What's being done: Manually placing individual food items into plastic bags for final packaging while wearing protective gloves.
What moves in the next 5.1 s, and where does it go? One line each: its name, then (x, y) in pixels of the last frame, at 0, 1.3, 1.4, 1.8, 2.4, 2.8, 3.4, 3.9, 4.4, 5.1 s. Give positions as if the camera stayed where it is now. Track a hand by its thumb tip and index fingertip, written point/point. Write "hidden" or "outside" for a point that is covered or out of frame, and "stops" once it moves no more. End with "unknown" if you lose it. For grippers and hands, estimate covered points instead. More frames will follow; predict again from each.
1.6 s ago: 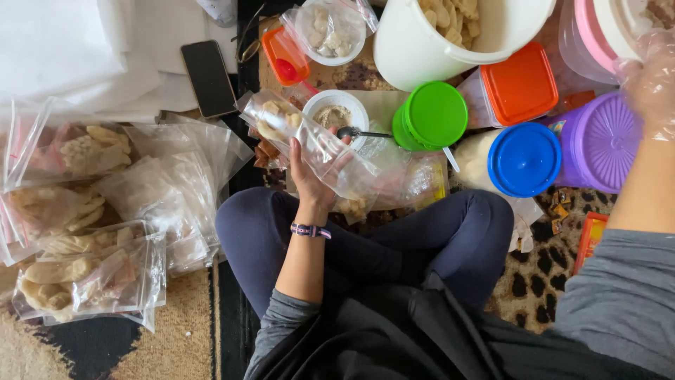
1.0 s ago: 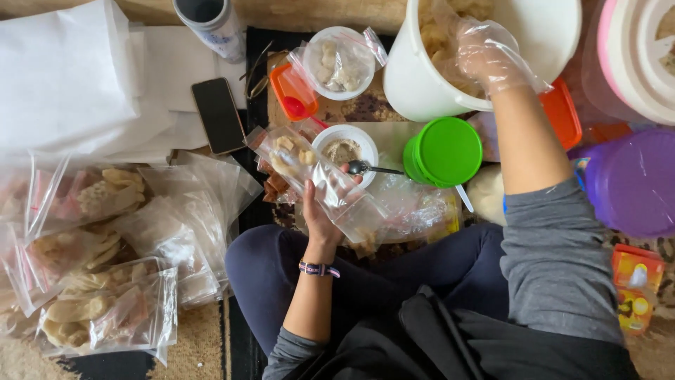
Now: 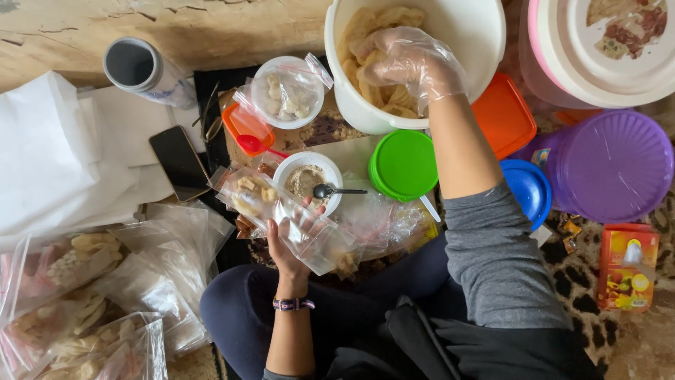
clear plastic zip bag: (287, 218) (287, 219) (288, 219) (279, 223) (276, 238) (278, 249) (286, 248) (285, 242) stops
white bucket lid with torn label: (617, 32) (617, 32) (617, 32) (617, 32) (617, 32) (617, 32) (617, 32) (617, 32) (600, 22) (435, 55)
handful of pale oblong crackers: (371, 63) (368, 52) (378, 54) (396, 294) (343, 278) (323, 266) (264, 237) (271, 234) stops
left hand: (270, 222)/(291, 196) (263, 219)/(294, 197) (264, 220)/(293, 199) (256, 225)/(278, 201) (253, 249)/(278, 218) (258, 248)/(281, 220) (274, 256)/(307, 222) (256, 245)/(284, 215) (263, 243)/(281, 211) (265, 243)/(284, 210)
right hand: (373, 77)/(366, 59) (395, 55)/(381, 53) (392, 58)/(393, 42) (399, 300)/(393, 277) (335, 295)/(343, 257) (325, 284)/(331, 252) (314, 281)/(301, 256) (473, 183)/(480, 164) (565, 86)/(571, 67) (439, 112)/(436, 102)

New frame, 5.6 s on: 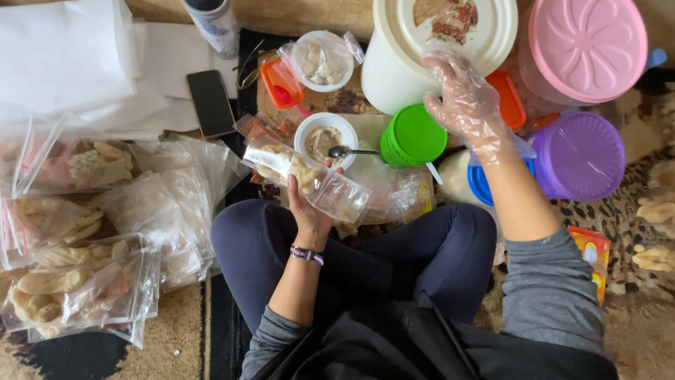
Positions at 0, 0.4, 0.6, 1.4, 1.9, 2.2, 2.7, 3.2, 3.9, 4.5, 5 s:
clear plastic zip bag: (307, 179) (308, 182) (304, 185) (334, 199) (336, 203) (335, 201) (329, 198) (338, 198) (282, 166) (245, 137) (255, 129)
white bucket lid with torn label: (446, 19) (436, 49) stops
handful of pale oblong crackers: (301, 173) (297, 174) (292, 174) (326, 193) (320, 195) (314, 189) (304, 179) (313, 177) (246, 146) (212, 126) (220, 113)
left hand: (290, 179)/(309, 158) (285, 180)/(315, 161) (295, 184)/(320, 163) (270, 182)/(286, 156) (285, 187)/(302, 165) (284, 188)/(306, 171) (314, 188)/(326, 181) (335, 189)/(321, 182) (258, 154)/(276, 144) (223, 127)/(236, 124) (236, 121)/(238, 109)
right hand: (432, 96)/(427, 67) (366, 225)/(370, 228) (345, 217)/(338, 193) (360, 215)/(351, 193) (335, 218)/(325, 195) (329, 222)/(323, 181) (339, 213)/(321, 195) (334, 221)/(332, 178) (417, 232)/(413, 206) (339, 110)/(346, 80) (343, 71)/(345, 35)

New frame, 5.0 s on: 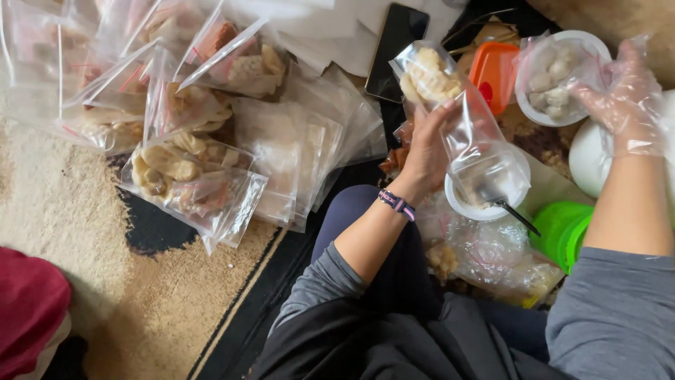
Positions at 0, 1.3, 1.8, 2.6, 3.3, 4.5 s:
clear plastic zip bag: (456, 121) (451, 116) (447, 118) (431, 134) (439, 174) (453, 147)
handful of pale oblong crackers: (431, 80) (427, 79) (425, 80) (407, 104) (408, 144) (439, 103)
handful of small white dumplings: hidden (560, 89) (557, 88) (458, 278) (449, 284) (442, 285)
left hand: (452, 108)/(446, 82) (446, 104)/(435, 80) (443, 105)/(438, 87) (425, 126)/(430, 103) (432, 175)/(424, 136) (447, 141)/(456, 111)
right hand: (579, 91)/(627, 48) (534, 117)/(558, 85) (533, 116)/(545, 89) (465, 287)/(466, 270) (461, 291)/(459, 270) (432, 308)/(450, 271)

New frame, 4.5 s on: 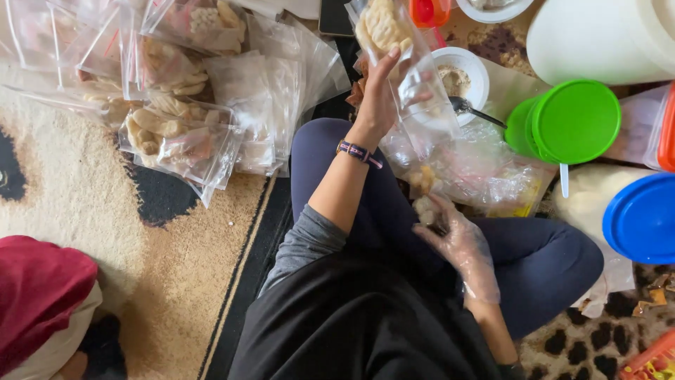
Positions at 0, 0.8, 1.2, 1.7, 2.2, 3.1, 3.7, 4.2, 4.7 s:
clear plastic zip bag: (406, 69) (412, 83) (416, 95) (445, 107) (443, 108) (483, 195) (475, 203) (465, 202) (456, 211)
handful of pale oblong crackers: (384, 28) (394, 44) (394, 58) (434, 71) (434, 68) (466, 153) (458, 158) (447, 159) (442, 169)
handful of small white dumplings: (426, 209) (448, 189) (461, 148) (436, 106) (438, 99) (467, 184) (459, 187) (451, 186) (437, 192)
filled zip bag of crackers and seasoning: (179, 139) (179, 139) (179, 139) (179, 139) (179, 139) (153, 135) (169, 131) (183, 140) (183, 140)
left hand: (393, 58)/(406, 37) (400, 73)/(412, 55) (404, 79)/(396, 67) (448, 117)/(430, 90) (454, 123)/(443, 102) (185, 158)/(179, 144) (196, 169)/(197, 151) (279, 165)/(247, 134) (428, 162)/(405, 139)
right hand: (420, 233)/(433, 197) (451, 209)/(463, 191) (468, 161)/(480, 147) (448, 131)/(456, 107) (438, 118)/(451, 95) (470, 198)/(472, 181) (448, 203)/(451, 184) (451, 205)/(454, 184) (455, 209)/(449, 194)

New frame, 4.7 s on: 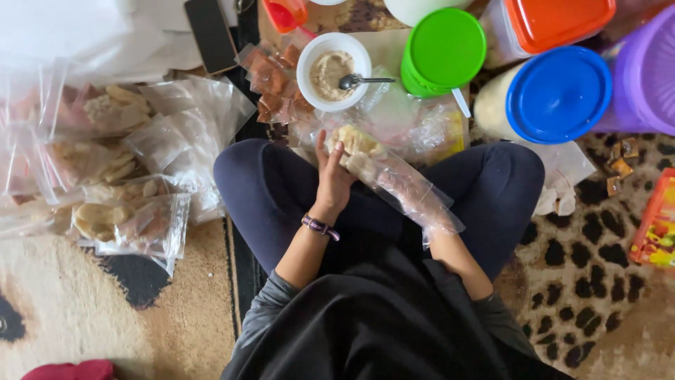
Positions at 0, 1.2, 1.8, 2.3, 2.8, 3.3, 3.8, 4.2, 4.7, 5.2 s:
clear plastic zip bag: (388, 175) (371, 167) (393, 157) (374, 164) (364, 164) (337, 147) (255, 109) (257, 110) (264, 112) (267, 113)
handful of pale oblong crackers: (358, 144) (342, 139) (366, 121) (344, 136) (337, 129) (307, 114) (221, 84) (222, 90) (223, 96) (225, 96)
handful of small white dumplings: (362, 166) (351, 162) (375, 145) (350, 157) (335, 149) (304, 133) hidden hidden hidden hidden
left hand: (340, 143)/(318, 131) (341, 144)/(332, 133) (395, 162)/(343, 121) (359, 155)/(348, 144) (346, 147)/(358, 142) (312, 124)/(329, 123) (206, 92)/(232, 84) (211, 97)/(236, 89) (216, 94)/(239, 88) (219, 95)/(240, 87)
right hand: (380, 175)/(374, 163) (363, 192)/(358, 177) (416, 166)/(402, 158) (380, 188)/(374, 169) (361, 192)/(350, 164) (374, 210)/(364, 188) (436, 160)/(430, 143) (401, 154)/(409, 134) (376, 146)/(379, 132) (376, 158)/(374, 135)

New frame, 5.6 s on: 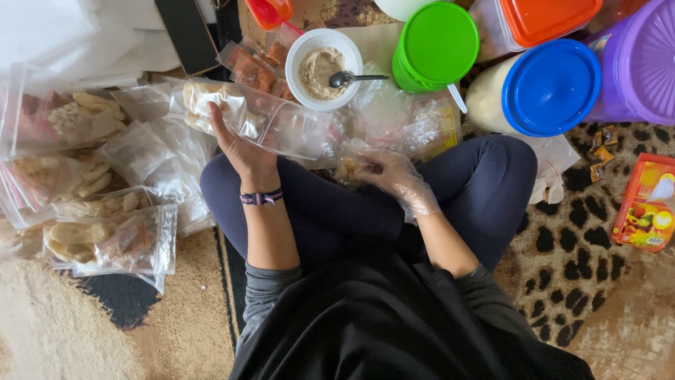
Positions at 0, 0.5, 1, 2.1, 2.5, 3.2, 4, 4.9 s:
clear plastic zip bag: (256, 119) (259, 118) (262, 119) (277, 117) (281, 120) (294, 123) (295, 128) (306, 129)
handful of pale oblong crackers: (211, 104) (215, 103) (217, 101) (237, 95) (244, 96) (260, 96) (260, 99) (271, 100)
handful of small white dumplings: hidden hidden hidden (245, 118) (255, 119) (274, 123) (269, 122) (277, 125)
small packet of golden snacks: (352, 167) (350, 174) (357, 157) (331, 158) (334, 144) (322, 136) (312, 146) (308, 126)
left hand: (202, 106)/(227, 95) (204, 106)/(229, 94) (210, 105)/(234, 92) (248, 104)/(256, 94) (263, 109)/(271, 91) (291, 124)/(285, 99) (275, 123)/(285, 103) (285, 129)/(300, 115)
right hand: (356, 180)/(360, 160) (354, 188)/(361, 178) (375, 162)/(381, 161) (347, 158)/(341, 139) (348, 146)/(351, 137) (342, 143)/(341, 131) (347, 177)/(326, 166) (322, 160)/(320, 129)

